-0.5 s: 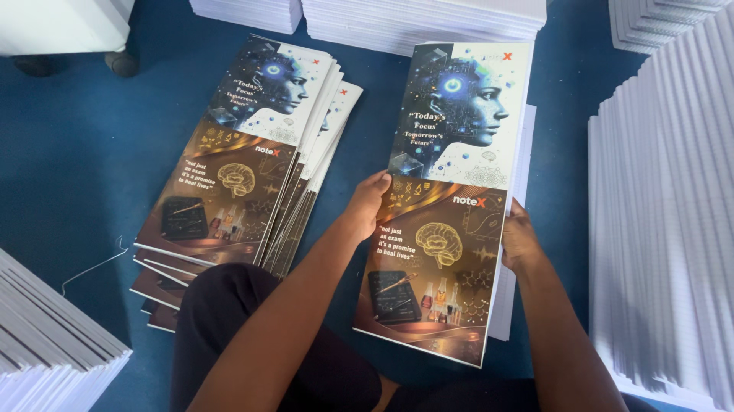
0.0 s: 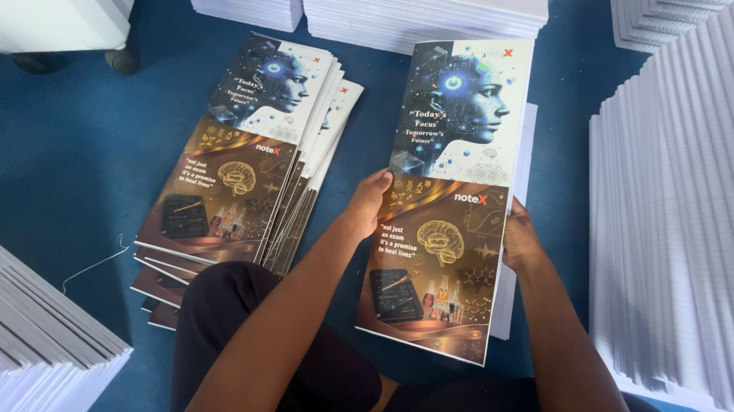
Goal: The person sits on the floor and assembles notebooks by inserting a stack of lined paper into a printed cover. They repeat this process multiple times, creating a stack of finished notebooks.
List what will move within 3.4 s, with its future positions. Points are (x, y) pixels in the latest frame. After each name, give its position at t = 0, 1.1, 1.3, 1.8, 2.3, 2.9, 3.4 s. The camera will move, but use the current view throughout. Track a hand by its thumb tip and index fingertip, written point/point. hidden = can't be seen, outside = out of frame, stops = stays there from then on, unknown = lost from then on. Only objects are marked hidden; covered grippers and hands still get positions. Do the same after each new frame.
notebook with printed noteX cover: (447, 192) (448, 184) (451, 185) (450, 189) (442, 183) (417, 158) (311, 123)
left hand: (389, 173)/(399, 171) (396, 172)/(405, 175) (397, 173)/(405, 178) (399, 172)/(406, 177) (404, 170)/(405, 164) (372, 147)/(377, 141) (259, 107)/(265, 100)
right hand: (484, 214)/(486, 191) (483, 204)/(481, 193) (484, 204)/(483, 193) (485, 206)/(481, 197) (487, 201)/(486, 192) (481, 174)/(467, 167) (383, 195)/(373, 165)

